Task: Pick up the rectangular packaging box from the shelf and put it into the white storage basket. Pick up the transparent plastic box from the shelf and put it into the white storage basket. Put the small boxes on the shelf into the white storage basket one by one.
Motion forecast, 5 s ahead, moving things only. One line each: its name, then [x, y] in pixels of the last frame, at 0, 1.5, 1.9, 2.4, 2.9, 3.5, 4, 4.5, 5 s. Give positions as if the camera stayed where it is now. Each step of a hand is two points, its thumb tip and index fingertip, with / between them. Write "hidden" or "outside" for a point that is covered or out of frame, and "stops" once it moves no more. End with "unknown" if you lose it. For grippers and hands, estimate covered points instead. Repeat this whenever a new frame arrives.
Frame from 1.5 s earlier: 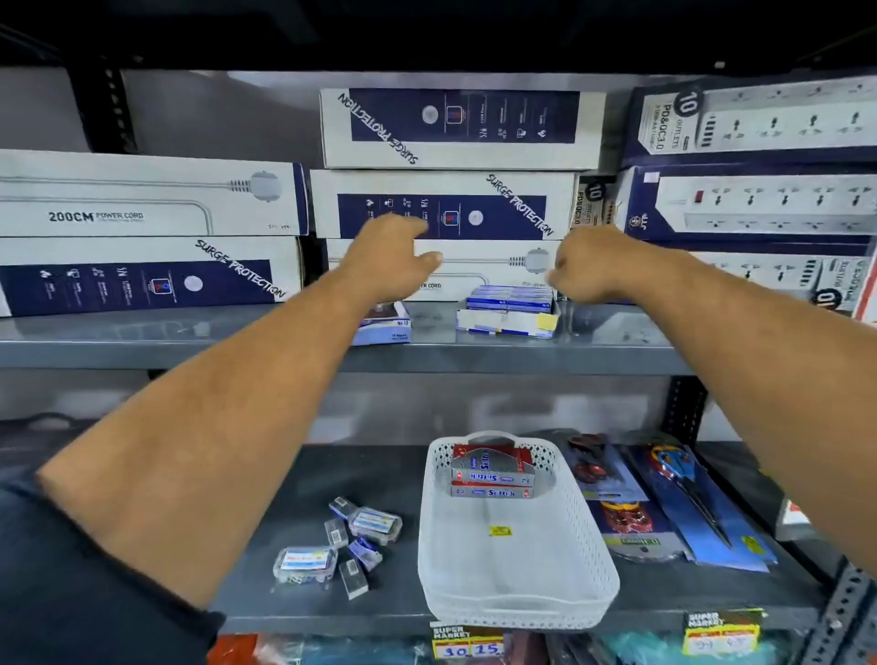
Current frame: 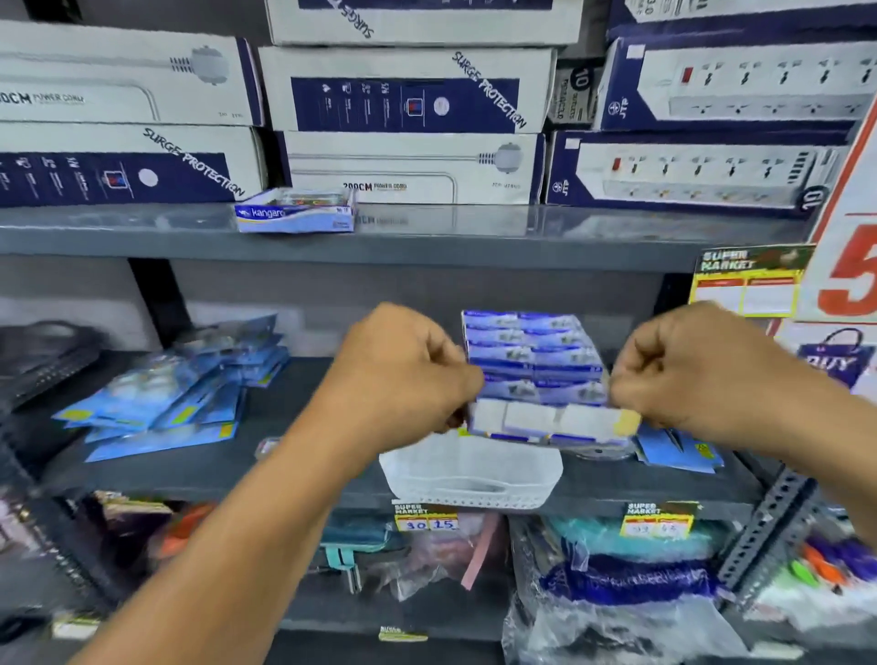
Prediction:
tray of blue staple boxes: [537, 377] [504, 443] stops
open Kangaro cardboard box: [296, 211] [296, 211] [298, 209] [339, 225] [402, 393] [431, 442] [415, 429] [400, 418] [400, 418]
left hand: [462, 383]/[470, 402] [348, 220]/[345, 224] [252, 188]/[233, 213] [284, 209]/[267, 225] [350, 381]/[330, 411] [409, 443]/[402, 431] [398, 447]/[398, 431] [328, 522]/[320, 473] [309, 534]/[300, 482]
right hand: [612, 395]/[624, 411] [491, 302]/[496, 315] [350, 173]/[389, 197] [388, 208]/[420, 228] [474, 410]/[479, 423] [470, 453]/[480, 469] [455, 458]/[468, 466] [409, 422]/[415, 426] [288, 443]/[287, 435]

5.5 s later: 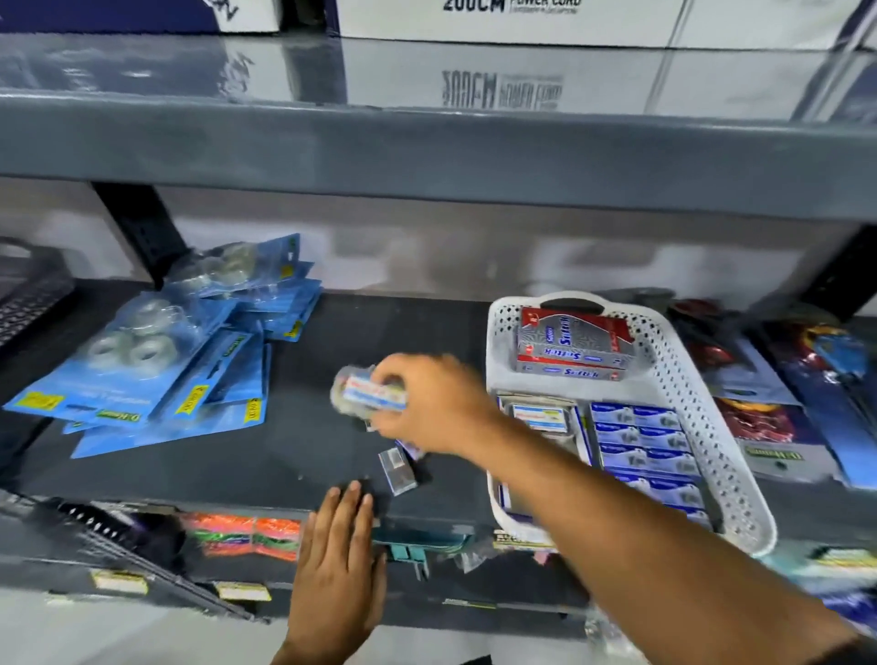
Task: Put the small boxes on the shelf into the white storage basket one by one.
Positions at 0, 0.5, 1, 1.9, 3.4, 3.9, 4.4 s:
transparent plastic box with label: [370, 394] [541, 454] stops
transparent plastic box with label: [421, 404] [421, 404] [420, 405] [543, 487] stops
small blue staple box: [412, 450] [412, 450] [412, 450] [412, 450] [629, 430] [622, 484] hidden
left hand: [382, 557]/[366, 496] [391, 567]/[368, 495] [395, 582]/[371, 498] [394, 582]/[369, 496] [399, 593]/[370, 494] [395, 596]/[368, 500] [394, 583]/[370, 494]
right hand: [379, 422]/[373, 381] [549, 479]/[538, 449] [435, 410]/[433, 390] [558, 523]/[551, 490] [630, 451]/[611, 420] [620, 496]/[616, 482] [467, 451]/[450, 436]

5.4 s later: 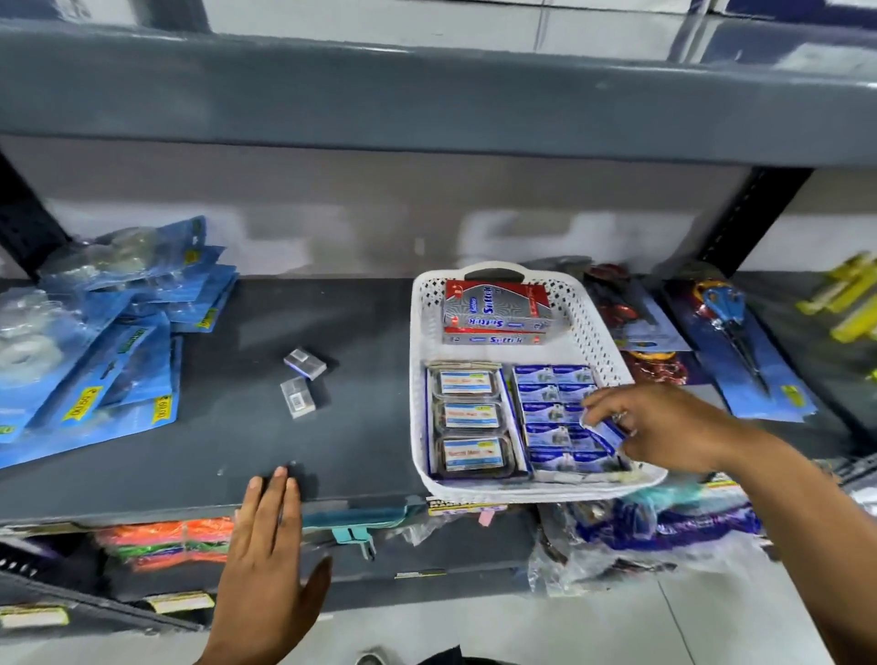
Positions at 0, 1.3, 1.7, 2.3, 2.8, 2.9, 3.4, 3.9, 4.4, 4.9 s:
small blue staple box: [604, 432] [596, 441] [595, 447] hidden hidden hidden hidden hidden hidden hidden
small blue staple box: [297, 396] [297, 396] [297, 396] [297, 396] [299, 403] [302, 396] [544, 403] [594, 441] [553, 454] [550, 458]
left hand: [335, 554]/[294, 482] [335, 559]/[294, 482] [337, 555]/[294, 480] [319, 568]/[296, 485] [316, 580]/[298, 484] [317, 582]/[297, 488] [331, 557]/[296, 486] [330, 560]/[295, 488] [327, 577]/[295, 491] [329, 576]/[294, 491]
right hand: [626, 453]/[578, 427] [585, 460]/[590, 427] [612, 436]/[595, 428] [409, 365]/[409, 360] [306, 404]/[283, 398] [311, 411]/[276, 385] [554, 434]/[533, 401] [611, 462]/[563, 407] [584, 443]/[533, 436] [563, 450]/[538, 435]

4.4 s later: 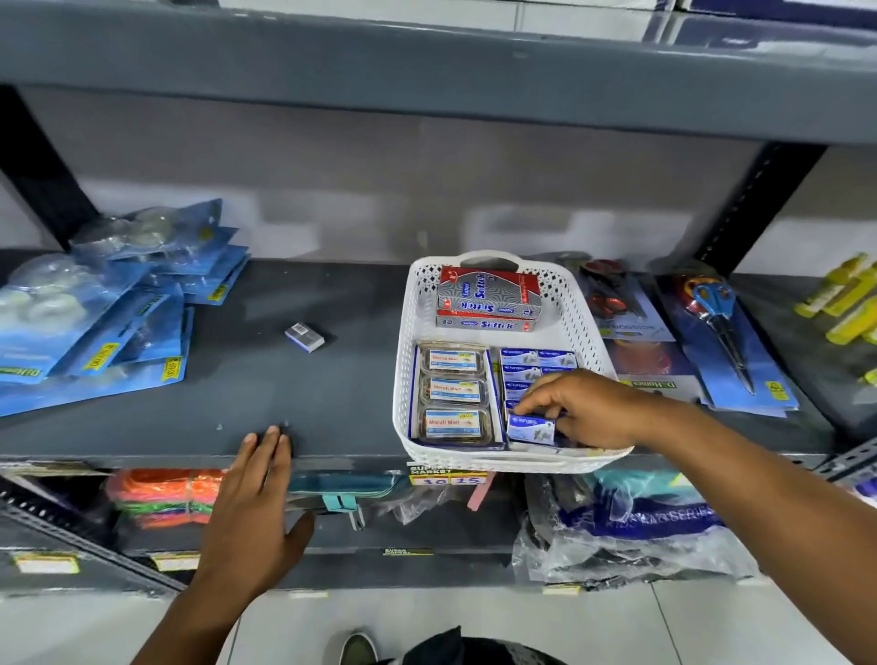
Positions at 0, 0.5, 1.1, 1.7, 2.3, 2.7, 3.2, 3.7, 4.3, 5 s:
small blue staple box: [530, 429] [526, 432] [532, 436] [553, 433] hidden hidden hidden hidden hidden hidden
small blue staple box: [304, 336] [304, 336] [304, 336] [304, 336] [304, 336] [304, 336] [298, 334] [409, 295] [580, 407] [569, 430]
right hand: [559, 420]/[511, 412] [538, 424]/[516, 411] [527, 415]/[516, 416] [544, 423]/[529, 418] [541, 421]/[526, 418] [457, 335]/[442, 319] [293, 359]/[297, 345] [409, 314]/[387, 282] [598, 401]/[586, 385] [583, 415]/[565, 405]

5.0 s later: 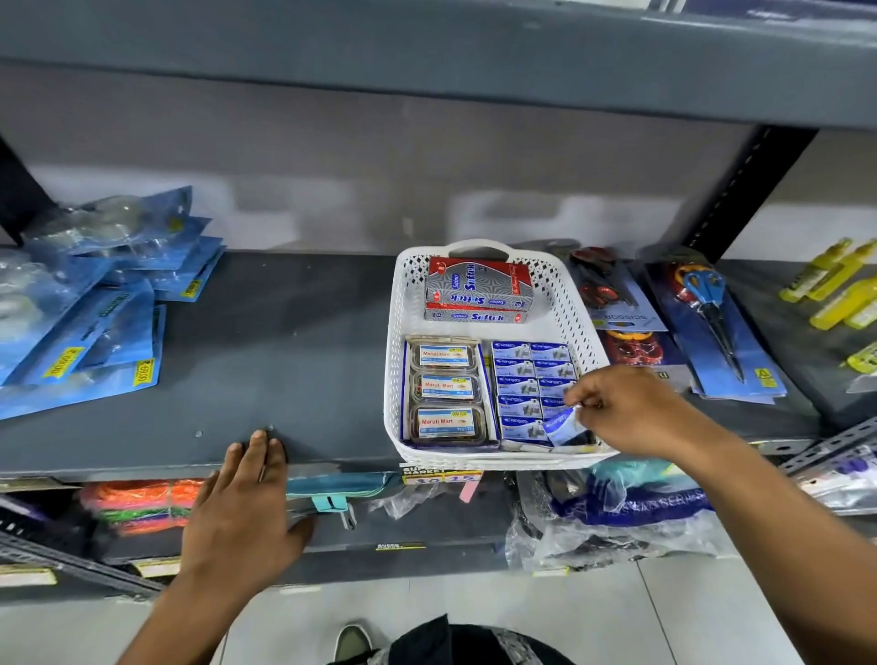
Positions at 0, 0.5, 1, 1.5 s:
left hand: [312, 538]/[270, 462] [316, 525]/[276, 449] [318, 523]/[278, 455] [497, 380]/[481, 337]
right hand: [579, 410]/[560, 400] [597, 409]/[583, 409] [598, 402]/[589, 408] [486, 387]/[506, 346]

